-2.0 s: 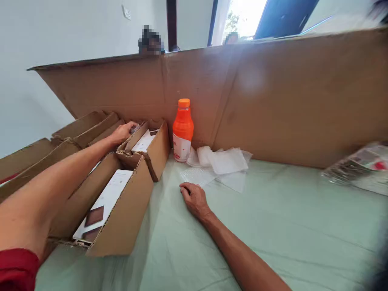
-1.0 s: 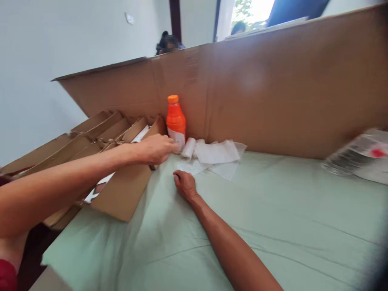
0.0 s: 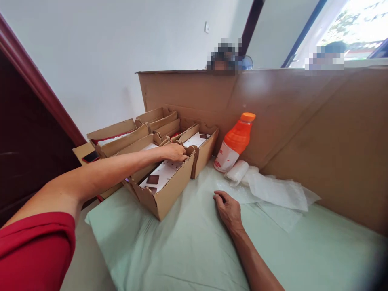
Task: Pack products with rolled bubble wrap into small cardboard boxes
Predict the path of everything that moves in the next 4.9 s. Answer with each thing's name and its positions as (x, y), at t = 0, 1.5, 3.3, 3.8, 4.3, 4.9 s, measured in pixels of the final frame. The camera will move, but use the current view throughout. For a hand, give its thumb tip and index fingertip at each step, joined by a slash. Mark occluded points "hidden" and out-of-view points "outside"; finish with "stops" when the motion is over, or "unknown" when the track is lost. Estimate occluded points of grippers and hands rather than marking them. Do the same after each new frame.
folded bubble wrap sheet: hidden (142, 149) (239, 177) stops
loosely curled bubble wrap piece: hidden hidden hidden hidden (163, 115) (278, 167)
left hand: (185, 158)/(181, 160) (146, 147)/(145, 149) (161, 127)/(160, 124) (168, 120)/(165, 118) (162, 119)/(160, 117) (273, 169)/(280, 166)

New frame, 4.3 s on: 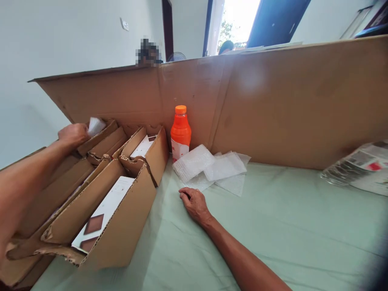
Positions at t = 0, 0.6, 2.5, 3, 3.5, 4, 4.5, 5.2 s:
open cardboard box with white product: (103, 214) (103, 214) (103, 214) (103, 214) (103, 214) (122, 222) (128, 236) (175, 261)
loosely curled bubble wrap piece: (96, 126) (216, 144) (216, 149) stops
rolled bubble wrap strip: hidden hidden hidden (208, 144) (199, 154) stops
left hand: (92, 132)/(90, 131) (211, 151)/(215, 145) unknown
right hand: (182, 193)/(177, 193) (182, 195)/(176, 194) (182, 192)/(176, 191) (181, 196)/(176, 193) (180, 197)/(176, 196) (180, 202)/(176, 199) (197, 219)/(189, 214) outside/(226, 281)

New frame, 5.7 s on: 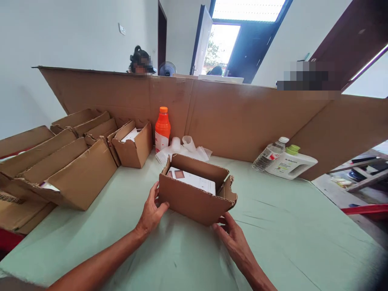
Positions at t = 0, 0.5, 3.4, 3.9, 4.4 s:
open cardboard box with white product: (195, 192) (191, 182) (170, 187) (172, 186) (176, 185)
loosely curled bubble wrap piece: (189, 144) (189, 144) (221, 179) (195, 149) hidden
left hand: (167, 201)/(159, 181) (163, 199)/(154, 184) (151, 190)/(151, 183) unknown
right hand: (214, 221)/(212, 209) (216, 175)/(212, 173) (224, 185)/(222, 182) (198, 157)/(196, 153) (208, 211)/(200, 204)

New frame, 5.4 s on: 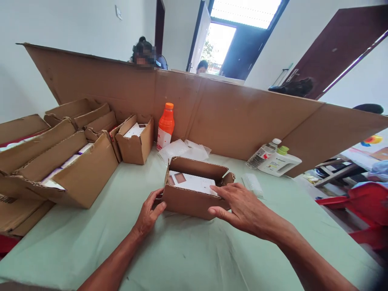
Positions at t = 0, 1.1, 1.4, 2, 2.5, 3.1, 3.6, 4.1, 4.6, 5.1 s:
open cardboard box with white product: (196, 190) (198, 168) stops
rolled bubble wrap strip: (253, 184) (253, 184) (251, 183) (241, 224) (218, 256) (196, 285) (200, 246) (195, 245) (195, 248) (193, 253)
left hand: (164, 200)/(165, 190) (181, 182)/(174, 173) (168, 198)/(159, 187) (232, 248)/(216, 209) outside/(200, 282) outside (190, 251)/(187, 244) (183, 282)/(191, 257) (188, 283)/(197, 260) (185, 278)/(193, 256)
right hand: (206, 207)/(210, 197) (219, 195)/(216, 183) (259, 192)/(252, 183) (246, 210)/(247, 216) (257, 219)/(248, 219) outside/(206, 273) outside outside/(207, 281) (211, 284)/(204, 273) (207, 283)/(199, 268)

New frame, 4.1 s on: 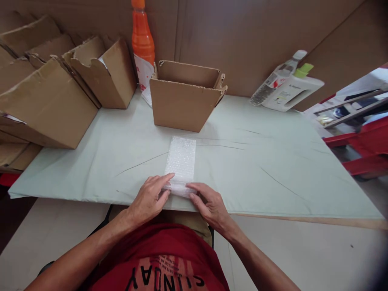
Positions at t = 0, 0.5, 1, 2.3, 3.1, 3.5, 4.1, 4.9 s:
open cardboard box with white product: (185, 97) (185, 97) (185, 97) (185, 97) (191, 128) (188, 141) (184, 139) (184, 136)
rolled bubble wrap strip: (181, 168) (180, 167) (178, 171) (198, 172) (249, 184) (243, 125) (224, 141) (221, 126)
left hand: (166, 190)/(174, 175) (170, 189)/(177, 175) (167, 187)/(175, 173) (174, 147)/(174, 125) (180, 131)/(190, 137) (169, 159)/(186, 157) (170, 160)/(188, 159) (157, 161)/(153, 147)
right hand: (193, 195)/(186, 188) (190, 190)/(184, 183) (187, 189)/(180, 181) (200, 181)/(197, 176) (254, 190)/(242, 180) (255, 125)/(247, 119) (228, 138)/(221, 141) (215, 162)/(214, 154)

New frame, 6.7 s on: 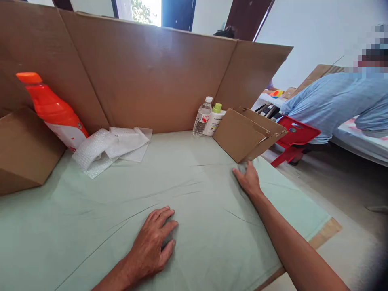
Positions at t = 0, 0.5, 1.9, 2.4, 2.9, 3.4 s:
open cardboard box with white product: (25, 152) (25, 152) (25, 152) (83, 198) (161, 179) (165, 190)
left hand: (167, 241)/(177, 226) (172, 272)/(174, 253) unknown
right hand: (234, 167)/(243, 160) (192, 224)/(186, 204) (114, 245)/(106, 224) (108, 232)/(107, 198) (164, 223)/(169, 201) (143, 151)/(140, 147)

